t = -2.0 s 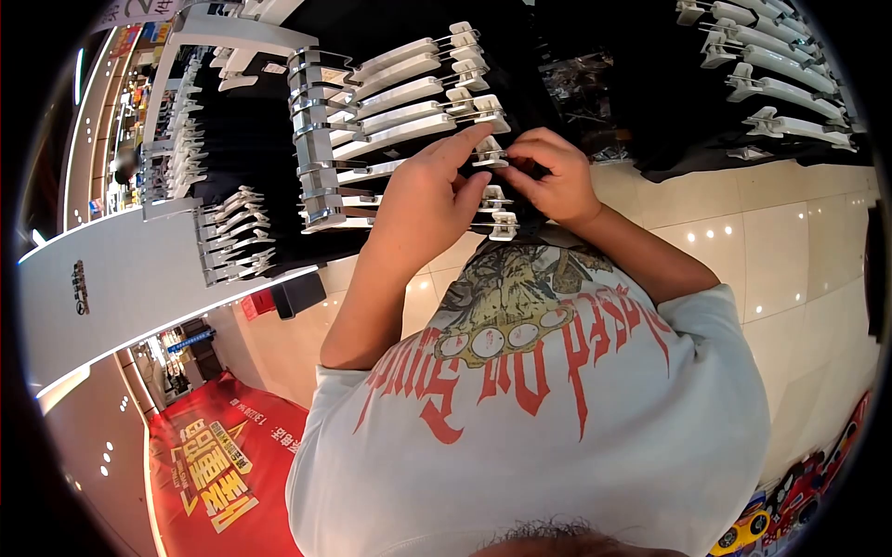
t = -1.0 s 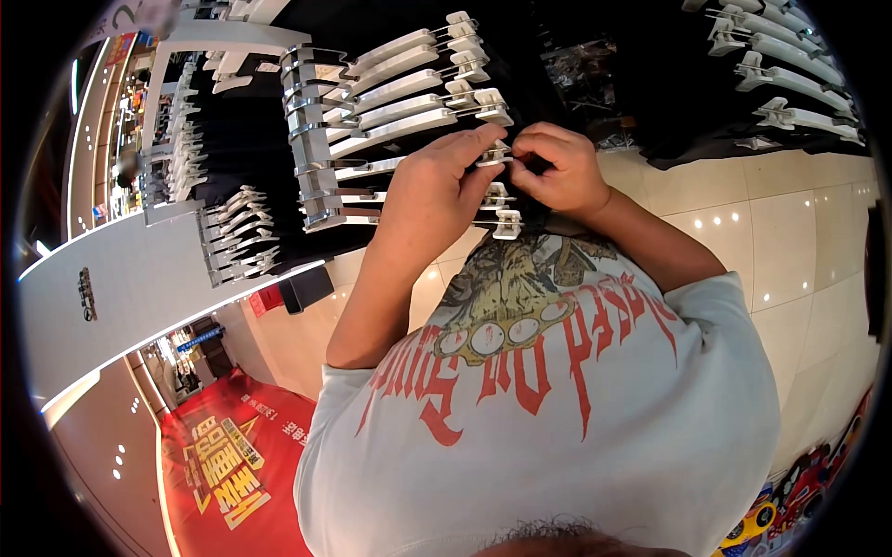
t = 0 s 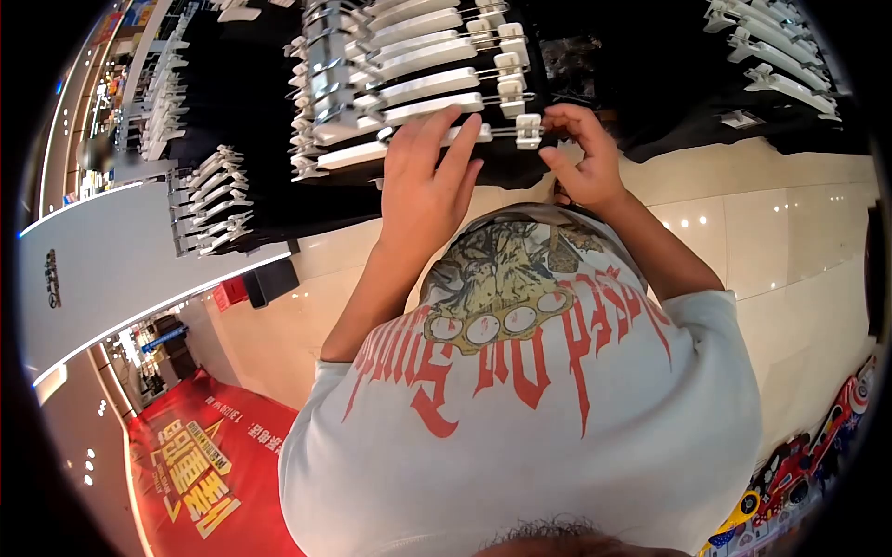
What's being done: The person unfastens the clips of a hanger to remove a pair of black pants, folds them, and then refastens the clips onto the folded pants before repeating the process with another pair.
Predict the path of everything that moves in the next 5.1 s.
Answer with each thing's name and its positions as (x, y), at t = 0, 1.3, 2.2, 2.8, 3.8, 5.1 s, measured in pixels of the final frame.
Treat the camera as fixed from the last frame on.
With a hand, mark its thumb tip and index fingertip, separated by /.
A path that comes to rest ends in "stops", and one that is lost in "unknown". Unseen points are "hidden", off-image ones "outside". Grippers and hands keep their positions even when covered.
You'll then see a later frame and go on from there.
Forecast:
black pants with a cream tag: (495, 164) (454, 210) (489, 181) stops
black pants with black and white tags: (739, 125) (739, 125) (739, 125) (739, 125) (739, 125) (728, 170)
left hand: (470, 162)/(476, 120) (431, 241)/(432, 229) (464, 268)/(464, 271) (550, 286)/(549, 285) (702, 97)/(694, 120) (714, 210)/(710, 198)
right hand: (543, 140)/(547, 121) (527, 241)/(533, 217) (570, 254)/(577, 252) (690, 343)/(693, 352) (815, 166)/(815, 153) (788, 146)/(780, 154)

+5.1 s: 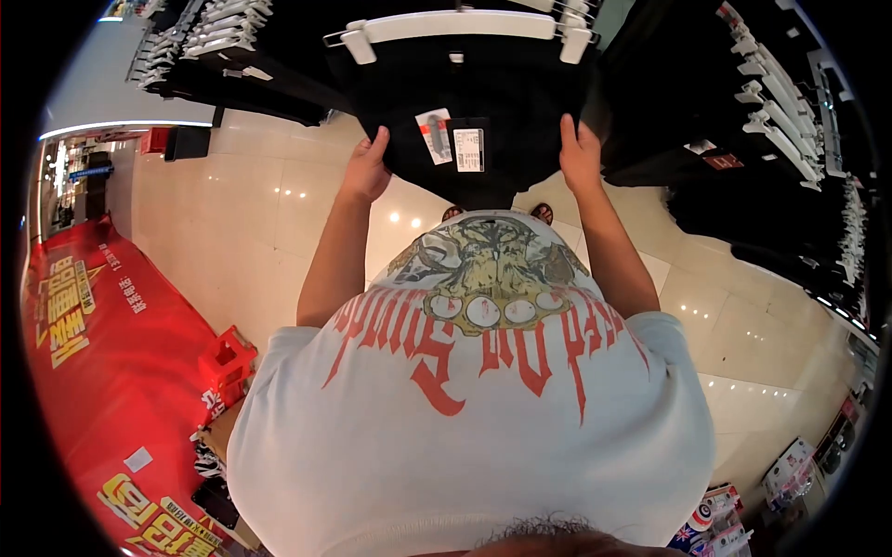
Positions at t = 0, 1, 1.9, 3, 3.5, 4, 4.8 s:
black pants with black and white tags: (471, 125) (537, 151) (520, 160) (493, 209) (461, 263) (457, 292) (453, 303)
left hand: (381, 127)/(398, 124) (462, 200)/(472, 194) (472, 262)/(484, 247) (428, 359)/(441, 346) (406, 375)/(417, 362) (403, 370)/(402, 372) (396, 370)/(397, 373)
right hand: (562, 117)/(559, 131) (538, 215)/(546, 202) (524, 260)/(523, 242) (456, 367)/(461, 344) (433, 385)/(439, 369) (443, 379)/(444, 386) (445, 377)/(448, 389)

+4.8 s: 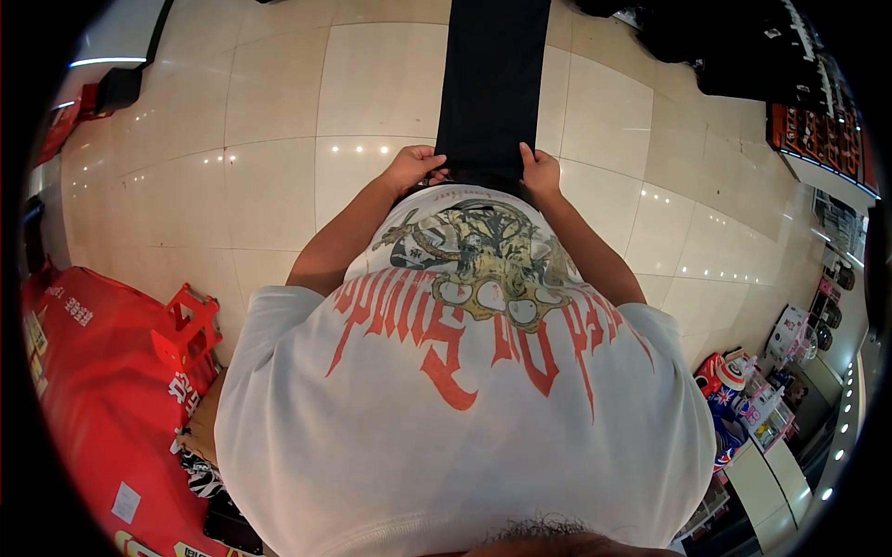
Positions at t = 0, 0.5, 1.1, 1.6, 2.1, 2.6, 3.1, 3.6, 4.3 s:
black pants with black and white tags: (492, 77) (496, 44) outside outside outside outside outside outside outside
left hand: (444, 156)/(444, 163) (438, 166)/(437, 172) (437, 185)/(421, 181) (438, 180)/(424, 182) (434, 148)/(430, 160) (431, 74)/(426, 77) (367, 96)/(354, 110) outside unknown
right hand: (521, 143)/(525, 168) (501, 165)/(508, 178) (492, 180)/(511, 183) (493, 177)/(512, 179) (496, 147)/(505, 161) (505, 78)/(513, 88) (554, 107)/(558, 108) (560, 16)/(562, 24) unknown

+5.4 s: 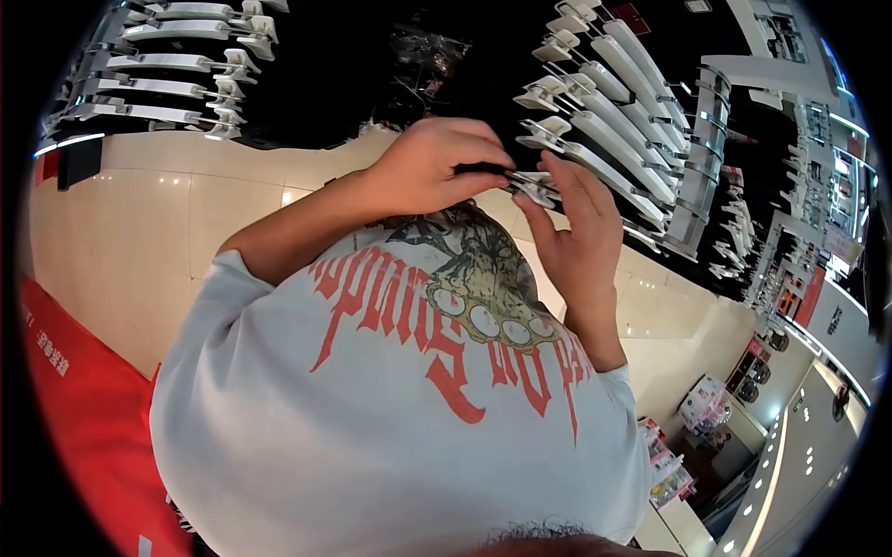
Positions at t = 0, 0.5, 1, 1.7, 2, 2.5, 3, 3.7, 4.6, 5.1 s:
black pants with black and white tags: (537, 212) (532, 200) (572, 220) (653, 267) (648, 273) (639, 260) (634, 257) (637, 263) stops
white clip hanger: (599, 216) (607, 215) (606, 212) (628, 234) (609, 224) (592, 215) (589, 211) (601, 214) stops
left hand: (494, 179)/(503, 165) (514, 170)/(523, 159) (501, 150)/(515, 137) (658, 281)/(683, 272) (647, 265)/(672, 252) (636, 258)/(658, 245) (637, 257)/(655, 240) (658, 250)/(674, 237) (647, 240)/(658, 232) (650, 245)/(659, 235)
right hand: (521, 200)/(546, 156) (538, 188)/(561, 160) (557, 240)/(608, 223) (653, 263)/(665, 253) (639, 263)/(650, 253) (627, 262)/(638, 253) (633, 256)/(636, 254) (649, 245)/(656, 239) (632, 235)/(638, 227) (631, 237)/(631, 230)

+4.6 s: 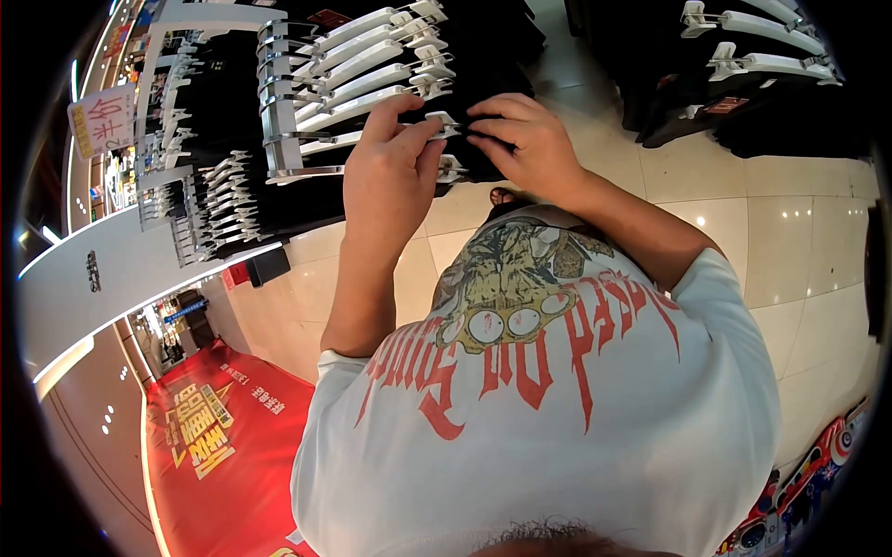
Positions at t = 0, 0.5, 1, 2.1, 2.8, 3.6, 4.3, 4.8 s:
white clip hanger: (355, 138) (353, 138) (351, 134) (354, 135) (359, 138) (374, 120) (383, 121) (406, 116)
left hand: (438, 143)/(436, 123) (440, 146)/(442, 125) (443, 139)/(443, 121) (448, 141)/(447, 107) (292, 201)/(268, 189) (310, 188)/(288, 178) (306, 183)/(297, 176) (305, 182)/(299, 174)
right hand: (480, 140)/(478, 127) (475, 145)/(478, 136) (479, 138)/(480, 130) (488, 129)/(486, 119) (459, 162)/(473, 165) (298, 181)/(287, 159) (292, 187)/(282, 168) (297, 185)/(286, 168)

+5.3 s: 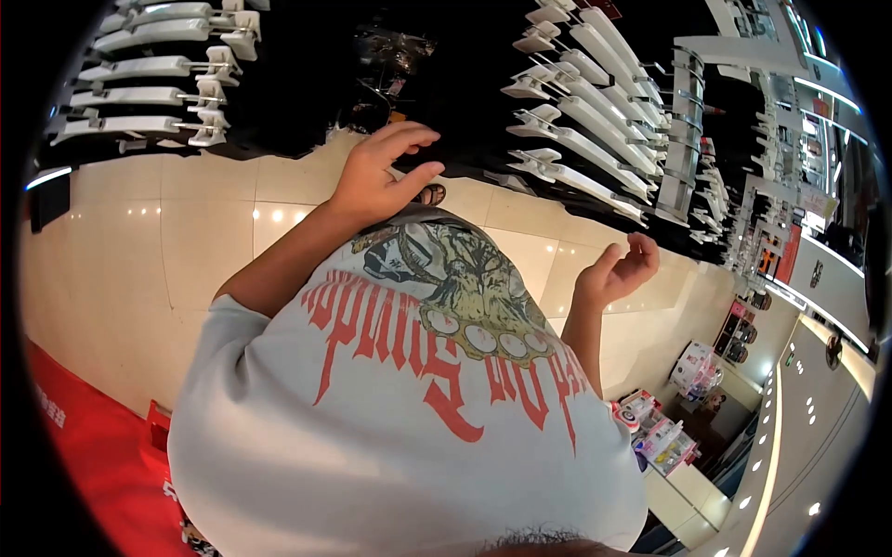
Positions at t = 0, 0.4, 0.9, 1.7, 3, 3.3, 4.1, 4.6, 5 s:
black pants with black and white tags: (551, 196) (551, 195) (532, 207) (453, 170) (415, 190) (425, 213) (426, 285) (410, 285) (413, 285)
left hand: (434, 165)/(434, 136) (496, 182)/(498, 152) (470, 177)/(465, 172) (378, 151)/(378, 151) (360, 201)/(368, 180) (359, 232)/(372, 215) (370, 309)/(385, 297) (365, 317)/(375, 305) (379, 333)/(383, 321)
right hand: (617, 242)/(643, 236) (637, 227)/(632, 203) (575, 232)/(581, 220) (507, 193)/(505, 183) (464, 222)/(452, 210) (468, 252)/(458, 234) (452, 320)/(441, 304) (438, 317)/(427, 311) (429, 328)/(422, 323)

